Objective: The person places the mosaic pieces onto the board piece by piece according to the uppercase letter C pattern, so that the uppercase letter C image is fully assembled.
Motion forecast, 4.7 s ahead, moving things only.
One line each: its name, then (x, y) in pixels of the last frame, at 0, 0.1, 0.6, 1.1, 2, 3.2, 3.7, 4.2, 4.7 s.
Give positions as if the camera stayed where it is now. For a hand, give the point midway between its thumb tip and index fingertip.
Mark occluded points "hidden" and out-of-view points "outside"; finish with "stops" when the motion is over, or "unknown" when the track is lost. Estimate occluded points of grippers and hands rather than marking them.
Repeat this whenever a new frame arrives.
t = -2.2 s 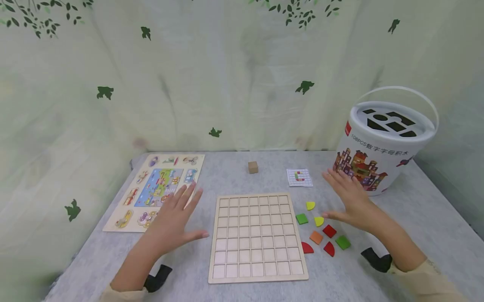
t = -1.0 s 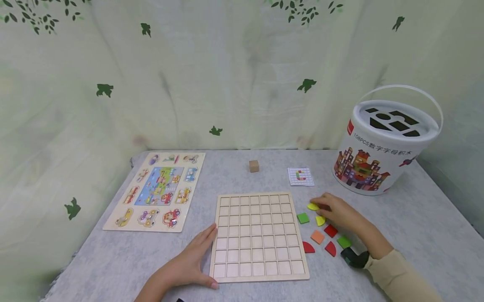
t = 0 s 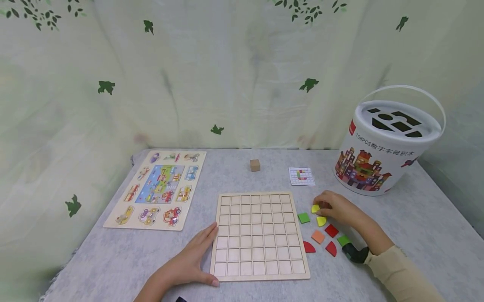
yellow quarter-circle tile: (315, 209) (314, 207) (272, 193) (246, 206) stops
red square tile: (331, 231) (331, 231) (331, 231) (331, 231) (331, 231) (331, 231) (330, 229) (314, 210) (268, 193)
right hand: (307, 209) (305, 208) (265, 194) (239, 206) (239, 207) (317, 223) (322, 231) (307, 212) (262, 194)

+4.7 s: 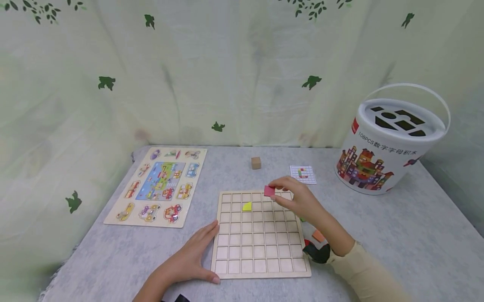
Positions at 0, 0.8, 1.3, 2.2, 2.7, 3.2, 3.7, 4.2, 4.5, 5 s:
red square tile: (269, 191) (259, 206) stops
yellow quarter-circle tile: (322, 220) (322, 220) (322, 220) (322, 219) (322, 219) (320, 218) (313, 208) (275, 190) (269, 198) (268, 205)
right hand: (263, 192) (252, 205) (251, 205) (287, 198) (309, 217) (311, 217) (304, 209) (268, 192) (262, 200) (261, 205)

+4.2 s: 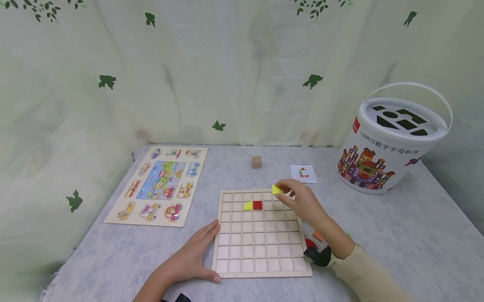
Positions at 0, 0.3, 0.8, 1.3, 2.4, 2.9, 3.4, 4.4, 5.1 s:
yellow quarter-circle tile: (276, 190) (270, 198) (269, 204) stops
green square tile: hidden hidden hidden hidden (306, 216) (301, 209) (266, 196) (248, 215) (247, 215)
right hand: (269, 192) (263, 199) (262, 204) (260, 206) (297, 216) (292, 209) (260, 197) (242, 215) (254, 203)

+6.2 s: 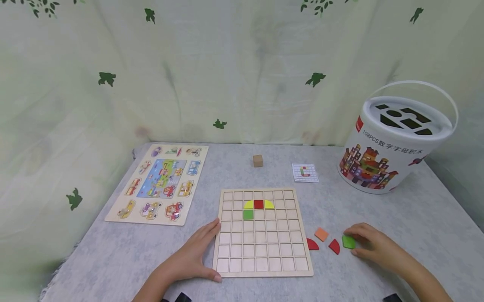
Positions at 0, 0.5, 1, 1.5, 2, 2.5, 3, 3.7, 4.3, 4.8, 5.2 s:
green square tile: (349, 242) (339, 231) (290, 210) (248, 214) (250, 225) stops
red quarter-circle tile: (312, 244) (312, 244) (312, 244) (312, 244) (312, 244) (312, 244) (312, 244) (312, 244) (313, 238) (289, 237) (262, 238)
right hand: (337, 243) (330, 232) (283, 211) (241, 215) (243, 226) (243, 226) (263, 217) (301, 244) (300, 238) (279, 235) (254, 237)

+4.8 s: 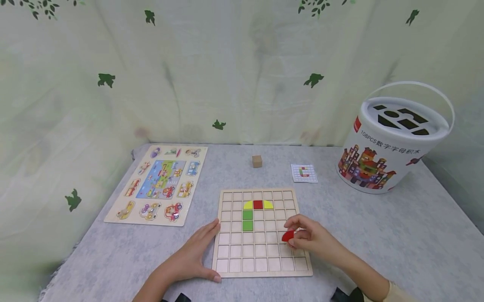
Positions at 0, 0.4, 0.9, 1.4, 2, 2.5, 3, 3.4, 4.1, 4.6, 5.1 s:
red quarter-circle tile: (288, 237) (261, 238) (250, 235) stops
orange square tile: (320, 234) (320, 234) (320, 234) (320, 234) (320, 234) (320, 234) (320, 234) (320, 235) (301, 229) (265, 235) (260, 238)
right hand: (278, 235) (253, 237) (240, 234) (237, 235) (240, 238) (251, 234) (298, 229) (309, 234) (291, 230) (256, 236) (252, 237)

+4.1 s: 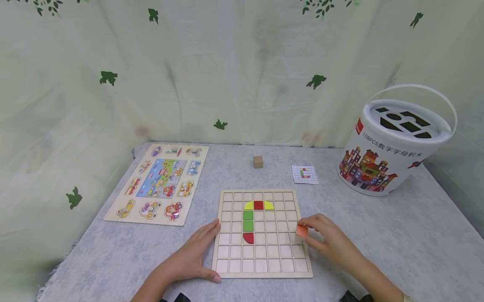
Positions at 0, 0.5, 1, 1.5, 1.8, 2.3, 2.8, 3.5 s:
orange square tile: (302, 231) (265, 236) (261, 239) stops
red quarter-circle tile: (335, 248) (335, 248) (335, 248) (335, 248) (335, 248) (334, 249) (332, 250) (283, 239)
right hand: (292, 231) (257, 237) (252, 238) (265, 237) (297, 235) (324, 250) (319, 250) (275, 238)

